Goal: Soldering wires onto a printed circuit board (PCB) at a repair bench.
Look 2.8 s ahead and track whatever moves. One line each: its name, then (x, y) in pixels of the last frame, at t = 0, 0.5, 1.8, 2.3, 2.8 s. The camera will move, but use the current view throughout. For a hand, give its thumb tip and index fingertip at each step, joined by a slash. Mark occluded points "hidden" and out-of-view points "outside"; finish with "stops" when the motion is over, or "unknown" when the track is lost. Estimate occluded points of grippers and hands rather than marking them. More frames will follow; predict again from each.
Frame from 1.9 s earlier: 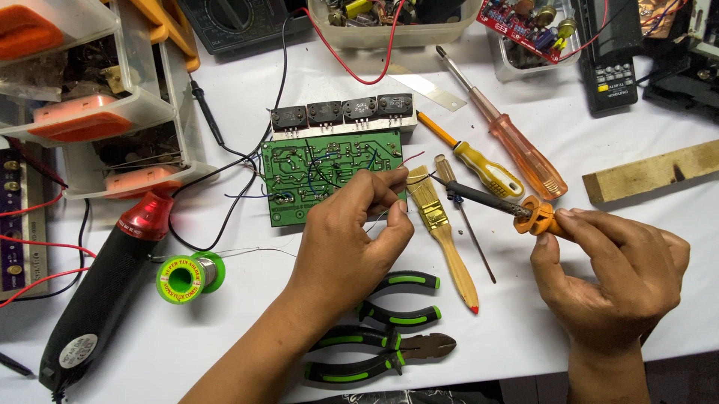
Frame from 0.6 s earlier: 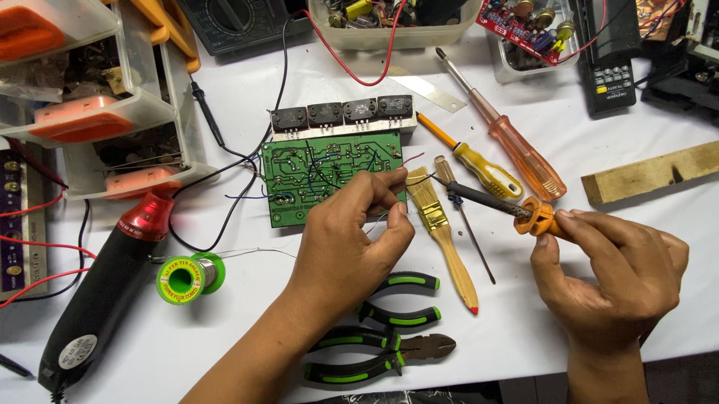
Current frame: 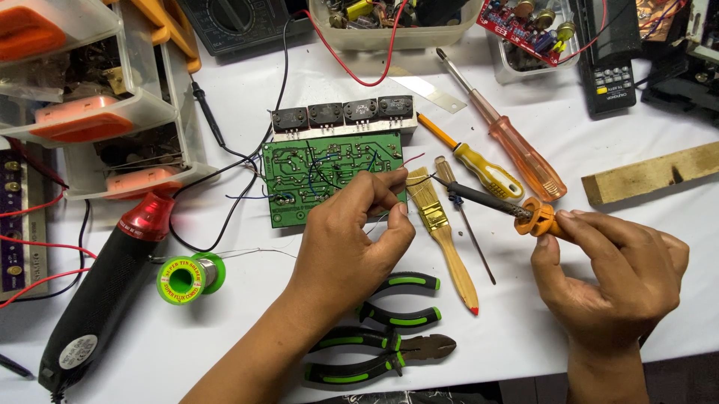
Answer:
orange-handled soldering iron: (536, 218) (531, 218) (534, 217) (537, 216) (552, 214)
right hand: (561, 227)/(561, 219) (556, 226)/(557, 219) (560, 227)/(561, 219) (562, 227)/(566, 217) (576, 225)/(580, 216)

